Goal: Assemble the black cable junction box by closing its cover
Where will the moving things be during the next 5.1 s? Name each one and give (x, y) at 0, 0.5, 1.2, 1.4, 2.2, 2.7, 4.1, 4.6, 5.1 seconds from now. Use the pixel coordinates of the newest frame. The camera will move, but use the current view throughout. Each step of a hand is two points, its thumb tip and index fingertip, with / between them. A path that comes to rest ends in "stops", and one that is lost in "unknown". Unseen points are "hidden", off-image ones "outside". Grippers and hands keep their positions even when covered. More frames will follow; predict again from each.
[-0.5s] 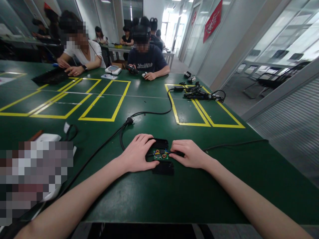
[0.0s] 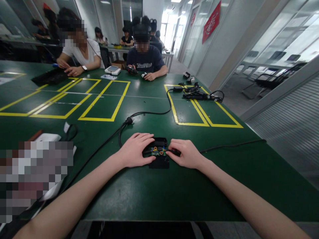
black junction box cover: (159, 141) (157, 140) (157, 140) (157, 140) (157, 140) (157, 140) (157, 142) (157, 143) (158, 149)
left hand: (154, 158)/(156, 142) (153, 152)/(155, 139) (146, 153)/(146, 154) (146, 155)/(142, 158) (145, 154)/(142, 155) (145, 155)/(140, 155) (148, 145)/(146, 146) (144, 142)/(147, 146) (143, 143)/(146, 147)
right hand: (167, 152)/(172, 154) (167, 150)/(171, 154) (167, 152)/(170, 154) (168, 155)/(169, 157) (164, 156)/(168, 154) (164, 159)/(168, 155) (165, 146)/(163, 138) (165, 147)/(163, 140) (170, 148)/(162, 139)

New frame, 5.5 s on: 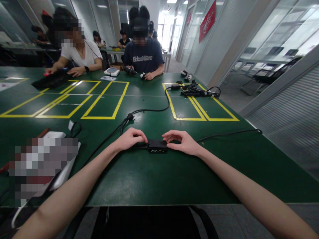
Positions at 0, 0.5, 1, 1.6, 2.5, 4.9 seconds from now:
black junction box cover: (158, 144) (158, 146) (158, 146) (161, 145) (159, 146) (222, 118)
black junction box base: (158, 153) (158, 153) (157, 152) (161, 149) (159, 150) (222, 121)
left hand: (143, 140)/(146, 144) (145, 141)/(149, 142) (156, 158)/(151, 147) (155, 150)/(159, 142) (159, 151)/(157, 148) (159, 152)/(164, 146)
right hand: (166, 146)/(161, 138) (165, 151)/(161, 143) (165, 155)/(160, 145) (161, 151)/(159, 143) (159, 152)/(162, 146) (216, 120)/(220, 116)

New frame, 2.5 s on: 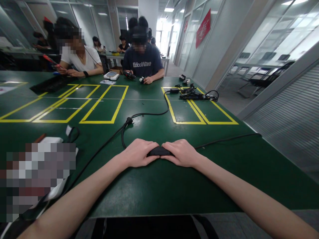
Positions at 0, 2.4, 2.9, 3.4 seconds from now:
black junction box cover: (159, 151) (221, 122) (221, 120) (221, 118)
black junction box base: (159, 155) (221, 125) (219, 125) (217, 126)
left hand: (159, 156)/(157, 152) (159, 157)/(164, 151) stops
right hand: (160, 157)/(162, 151) (215, 123)/(219, 119) unknown

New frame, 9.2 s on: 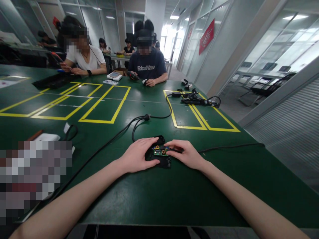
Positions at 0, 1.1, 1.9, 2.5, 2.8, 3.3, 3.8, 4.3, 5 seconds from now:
black junction box base: (162, 163) (160, 157) stops
left hand: (158, 162)/(160, 141) (151, 149)/(153, 146) (151, 144)/(150, 146) (149, 154)/(149, 155) (149, 149)/(149, 152) (150, 150)/(150, 153) (150, 150)/(151, 154) (149, 154)/(153, 153) (149, 143)/(149, 144)
right hand: (165, 152)/(163, 148) (164, 160)/(159, 142) (166, 147)/(162, 140) (168, 153)/(169, 155) (168, 155)/(165, 150) (167, 158)/(166, 151) (166, 159)/(167, 154) (168, 151)/(167, 150) (167, 145)/(165, 139)

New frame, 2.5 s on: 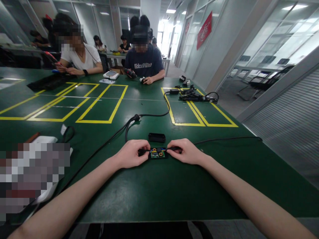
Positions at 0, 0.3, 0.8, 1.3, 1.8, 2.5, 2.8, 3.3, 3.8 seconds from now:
left hand: (147, 152)/(148, 153) (148, 148)/(148, 151) (149, 148)/(149, 152) (149, 149)/(150, 152) (148, 152)/(151, 151) (148, 141)/(148, 142) (149, 141)/(148, 142) (148, 143)/(148, 144) (148, 144)/(148, 145)
right hand: (167, 151)/(168, 153) (166, 153)/(164, 148) (166, 155)/(165, 149) (165, 157)/(165, 151) (167, 149)/(166, 148) (165, 143)/(164, 136) (166, 144)/(165, 138) (165, 145)/(165, 141) (166, 147)/(166, 143)

